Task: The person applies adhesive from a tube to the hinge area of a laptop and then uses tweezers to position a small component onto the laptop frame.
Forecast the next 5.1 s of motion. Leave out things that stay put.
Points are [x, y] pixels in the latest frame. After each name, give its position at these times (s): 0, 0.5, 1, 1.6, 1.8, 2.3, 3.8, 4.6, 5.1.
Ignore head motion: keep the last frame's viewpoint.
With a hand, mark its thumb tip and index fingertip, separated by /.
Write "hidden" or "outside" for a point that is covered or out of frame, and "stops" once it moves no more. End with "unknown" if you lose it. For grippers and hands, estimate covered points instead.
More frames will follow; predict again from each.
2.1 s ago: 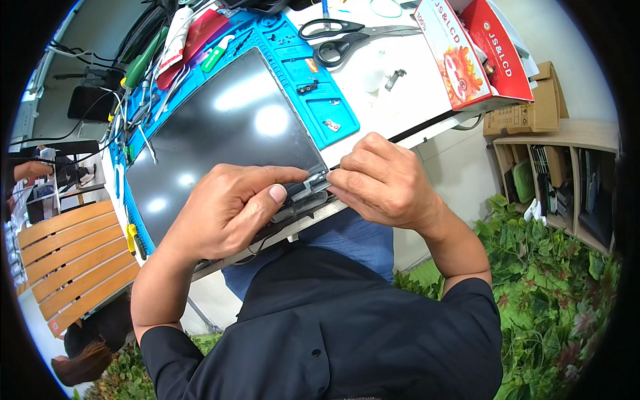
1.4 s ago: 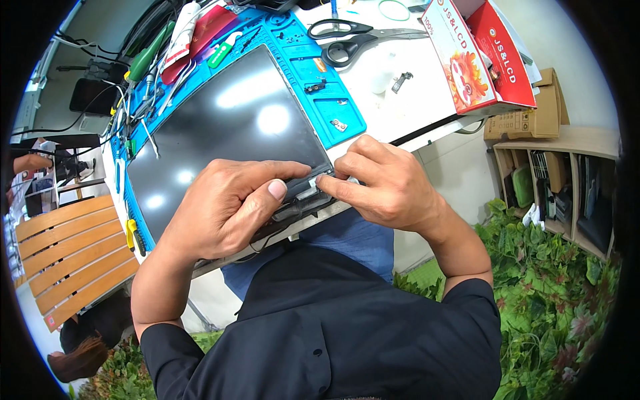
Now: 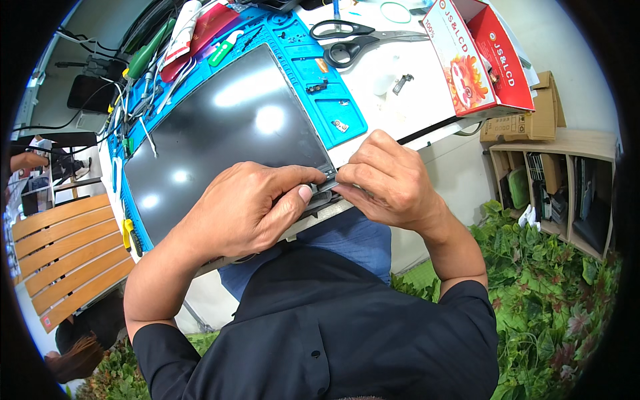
thin white plastic stick: [176, 86] [176, 86] [176, 86] [176, 86] [176, 86] [176, 86] [159, 77] [162, 84] [154, 80]
left hand: [307, 191]/[316, 179] [301, 191]/[313, 178] [285, 204]/[308, 187] [262, 204]/[294, 185] [256, 213]/[294, 191] [195, 149]/[209, 123] [164, 96]/[164, 99] [162, 96]/[163, 102] [157, 93]/[158, 99]
right hand: [341, 187]/[343, 177] [341, 189]/[343, 175] [343, 189]/[330, 179] [345, 188]/[333, 178] [352, 191]/[347, 180] [368, 183]/[363, 167] [169, 94]/[171, 76] [180, 89]/[178, 79] [157, 95]/[170, 90]

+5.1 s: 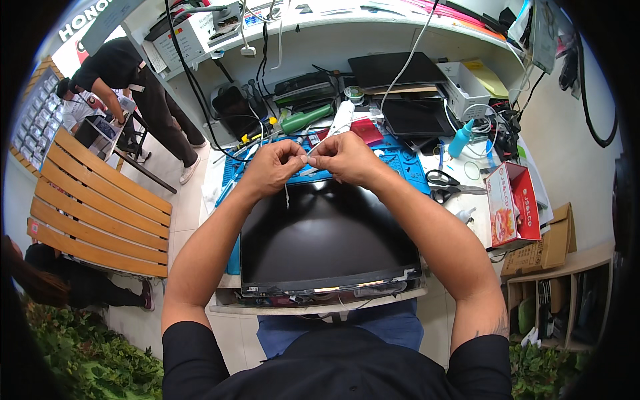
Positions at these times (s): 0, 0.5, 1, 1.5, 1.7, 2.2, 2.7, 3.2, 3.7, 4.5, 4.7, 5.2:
thin white plastic stick: [311, 149] [314, 149] [316, 147] [317, 146] [317, 147] [314, 149] [317, 146] [318, 148] [320, 145] [327, 163] [333, 158] hidden
left hand: [305, 159]/[300, 163] [308, 161]/[304, 165] [309, 160]/[306, 163] [314, 159]/[309, 163] [313, 159]/[309, 164] [309, 160]/[304, 163] [314, 161]/[308, 165] [318, 161]/[316, 164] [316, 164]/[311, 168] [318, 166]/[321, 156] [322, 166]/[324, 157] [323, 144]/[321, 136]
right hand: [307, 161]/[313, 162] [316, 159]/[319, 160] [320, 159]/[322, 161] [321, 160]/[321, 162] [321, 160]/[321, 163] [322, 161]/[325, 166] [320, 158]/[323, 165] [321, 162]/[325, 168] [339, 169]/[341, 173] [374, 181]/[372, 188] [386, 197]/[383, 201] [390, 197]/[383, 201]

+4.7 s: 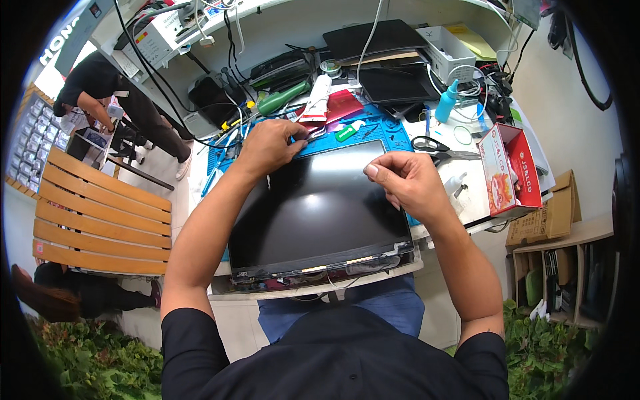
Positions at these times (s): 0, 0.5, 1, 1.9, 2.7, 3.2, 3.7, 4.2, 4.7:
tiny white plastic piece: hidden hidden [361, 174] [364, 180] [366, 185] [368, 186] [368, 190] stops
curved metal tweezers: hidden [293, 115] [337, 168] [343, 178] [345, 182] [345, 182] [346, 185] stops
left hand: [304, 144]/[305, 134] [299, 121]/[297, 113] [330, 175]/[326, 173] [336, 182]/[330, 185] [339, 187]/[332, 189] [338, 188]/[332, 189] [341, 191]/[333, 192] stops
right hand: [368, 168]/[365, 173] [372, 168]/[366, 173] [368, 174]/[362, 176] [375, 176]/[364, 179] [371, 184]/[366, 186] [370, 187]/[367, 186] [371, 192]/[370, 194] [369, 192]/[370, 194] [374, 195]/[371, 196]

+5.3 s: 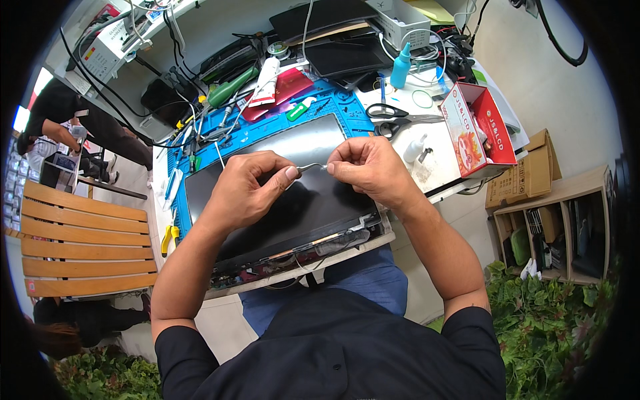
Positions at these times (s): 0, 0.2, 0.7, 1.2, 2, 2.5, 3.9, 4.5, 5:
tiny white plastic piece: [324, 167] [326, 170] [334, 217] [350, 230] stops
curved metal tweezers: [303, 167] [304, 169] [314, 216] [333, 230] [340, 231] stops
left hand: [296, 173]/[290, 177] [296, 173]/[289, 180] [304, 218]/[301, 218] [322, 233]/[324, 227] [327, 236]/[330, 231] [328, 236]/[329, 232] [325, 238]/[329, 231] stops
right hand: [329, 169]/[327, 169] [333, 171]/[330, 171] [389, 222]/[384, 203] [375, 238]/[368, 217] [373, 233]/[369, 227] stops

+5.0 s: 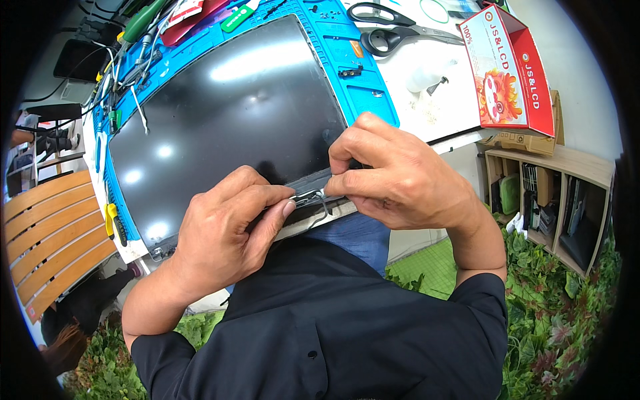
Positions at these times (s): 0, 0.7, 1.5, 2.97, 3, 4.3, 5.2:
curved metal tweezers: [302, 196] [292, 195] [265, 183] [175, 105] [169, 85] hidden hidden
small white glue bottle: [419, 81] [419, 81] [419, 81] [419, 81] [419, 81] [365, 134] [312, 173]
small translucent glue cap: hidden hidden hidden hidden hidden [443, 98] [355, 141]
left hand: [282, 206]/[286, 195] [273, 204]/[276, 195] [249, 194]/[250, 182] [161, 116]/[168, 120] [154, 100]/[162, 103] [338, 208]/[340, 121] [308, 209]/[303, 161]
right hand: [357, 191]/[348, 190] [355, 196]/[340, 190] [366, 200]/[354, 184] [420, 113]/[442, 88] [421, 109]/[444, 81] [328, 172]/[371, 129] [298, 194]/[326, 178]

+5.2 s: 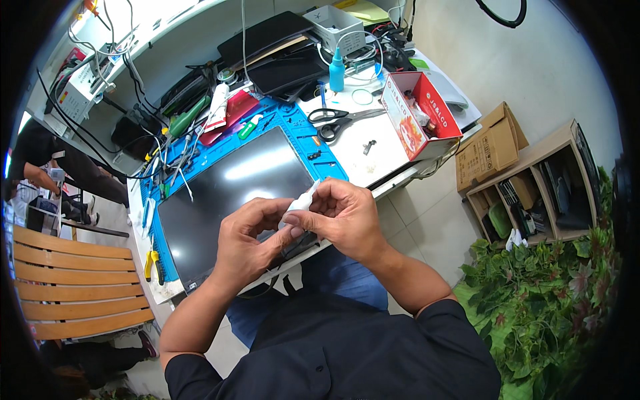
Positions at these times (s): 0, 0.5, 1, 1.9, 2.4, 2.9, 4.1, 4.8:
small white glue bottle: [297, 209] [280, 214] [275, 229] [281, 230] [281, 231] [281, 230] stops
small translucent glue cap: [315, 186] [319, 219] [339, 217] stops
left hand: [298, 231]/[292, 205] [280, 227]/[282, 209] [275, 237]/[274, 221] [281, 237]/[281, 219] [280, 239]/[282, 220] [280, 238]/[283, 220] stops
right hand: [290, 217]/[305, 211] [306, 228]/[318, 215] [344, 227]/[346, 222] [340, 226]/[346, 224] stops

